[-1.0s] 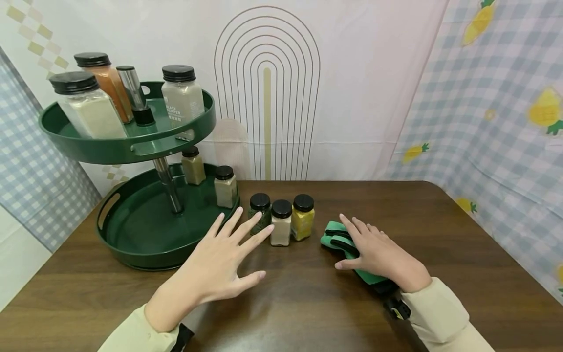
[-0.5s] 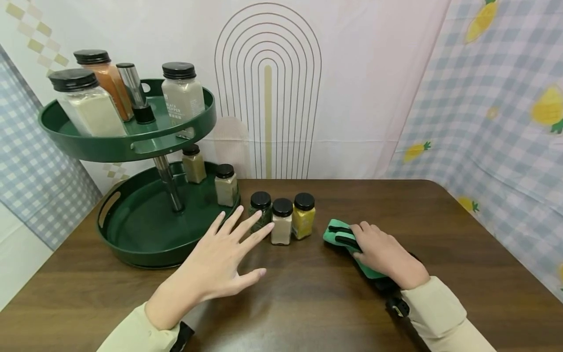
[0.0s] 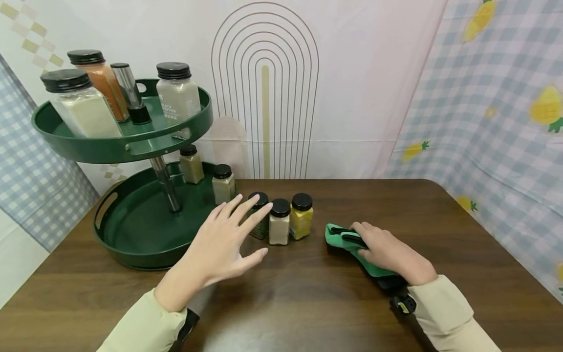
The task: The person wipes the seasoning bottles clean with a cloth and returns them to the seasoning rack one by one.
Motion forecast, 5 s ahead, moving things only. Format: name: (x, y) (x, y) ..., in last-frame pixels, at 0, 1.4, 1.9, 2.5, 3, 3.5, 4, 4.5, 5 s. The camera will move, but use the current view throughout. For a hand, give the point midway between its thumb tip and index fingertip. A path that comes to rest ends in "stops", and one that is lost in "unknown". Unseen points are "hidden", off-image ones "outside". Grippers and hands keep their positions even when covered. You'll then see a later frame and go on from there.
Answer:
black-lidded jar of green herbs: (259, 217) (257, 214) (254, 211) (257, 203) (282, 246) (289, 267) (296, 266) (280, 258) (295, 259)
green cloth with black trim: (356, 253) (355, 252) (355, 251) (358, 247) (349, 235) (323, 255) (318, 254) (305, 261) (326, 257)
left hand: (272, 227) (261, 207) (258, 205) (258, 197) (289, 231) (309, 259) (310, 257) (302, 252) (308, 260)
right hand: (355, 241) (353, 242) (353, 241) (357, 235) (351, 210) (326, 238) (322, 238) (319, 255) (320, 233)

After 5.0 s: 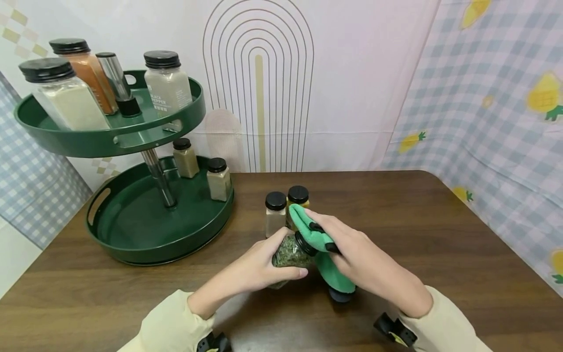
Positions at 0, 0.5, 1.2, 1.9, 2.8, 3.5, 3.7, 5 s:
black-lidded jar of green herbs: (291, 253) (280, 250) (286, 249) (290, 252) (287, 251) (278, 254) (280, 252) (289, 253)
green cloth with black trim: (323, 250) (307, 250) (314, 249) (323, 250) (314, 247) (303, 251) (305, 249) (331, 250)
left hand: (305, 254) (300, 244) (301, 248) (303, 254) (303, 251) (301, 247) (302, 246) (303, 252)
right hand: (316, 226) (318, 239) (314, 234) (318, 227) (316, 230) (313, 244) (314, 238) (331, 223)

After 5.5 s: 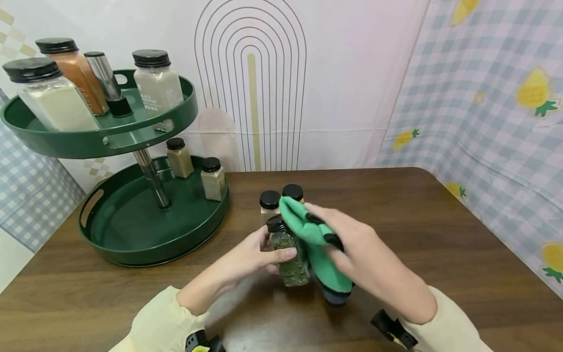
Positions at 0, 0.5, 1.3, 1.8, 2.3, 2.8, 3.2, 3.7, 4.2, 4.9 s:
black-lidded jar of green herbs: (289, 250) (284, 241) (273, 238) (287, 245) (270, 239) (288, 245) (276, 239) (287, 244) (281, 243) (286, 247)
green cloth with black trim: (318, 247) (309, 241) (296, 242) (312, 245) (295, 249) (313, 256) (302, 251) (314, 257) (307, 258) (312, 260)
left hand: (296, 241) (289, 231) (287, 230) (292, 234) (288, 234) (291, 232) (288, 232) (290, 231) (289, 235) (291, 236)
right hand: (317, 220) (312, 228) (304, 231) (307, 223) (304, 237) (307, 227) (307, 233) (306, 227) stops

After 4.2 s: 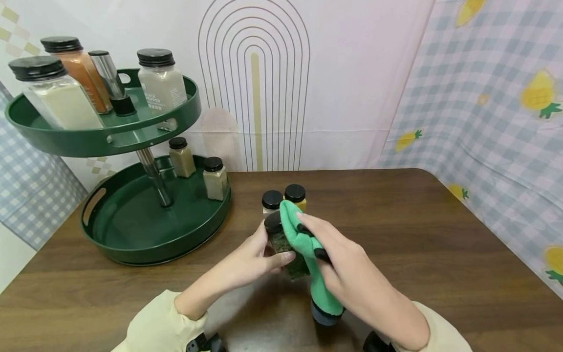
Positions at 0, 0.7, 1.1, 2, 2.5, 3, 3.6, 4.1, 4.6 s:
green cloth with black trim: (310, 258) (315, 260) (310, 263) (315, 260) (324, 277) (318, 258) (323, 274) (315, 264) (324, 276)

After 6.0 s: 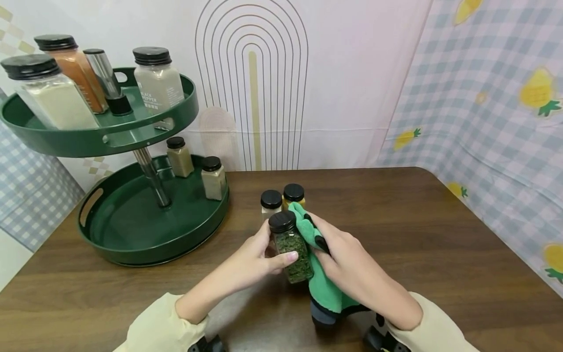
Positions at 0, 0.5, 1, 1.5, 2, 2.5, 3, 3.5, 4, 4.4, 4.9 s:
left hand: (295, 238) (293, 236) (292, 233) (289, 225) (295, 233) stops

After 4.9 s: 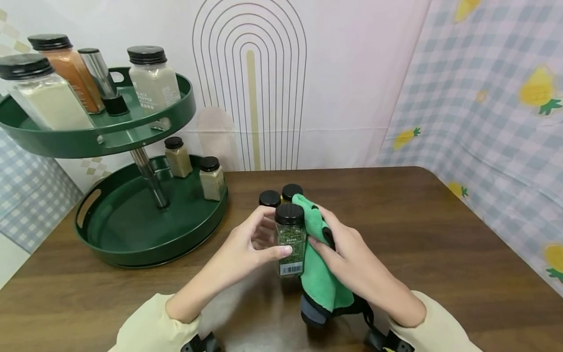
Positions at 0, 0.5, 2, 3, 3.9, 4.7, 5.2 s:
green cloth with black trim: (319, 265) (318, 263) (316, 265) (311, 278) (311, 280) (315, 263) (318, 269)
left hand: (290, 231) (289, 228) (281, 217) (286, 224) (289, 225) (293, 228) (296, 231)
right hand: (310, 220) (310, 221) (311, 219) (301, 228) (301, 230) (308, 222) (307, 223)

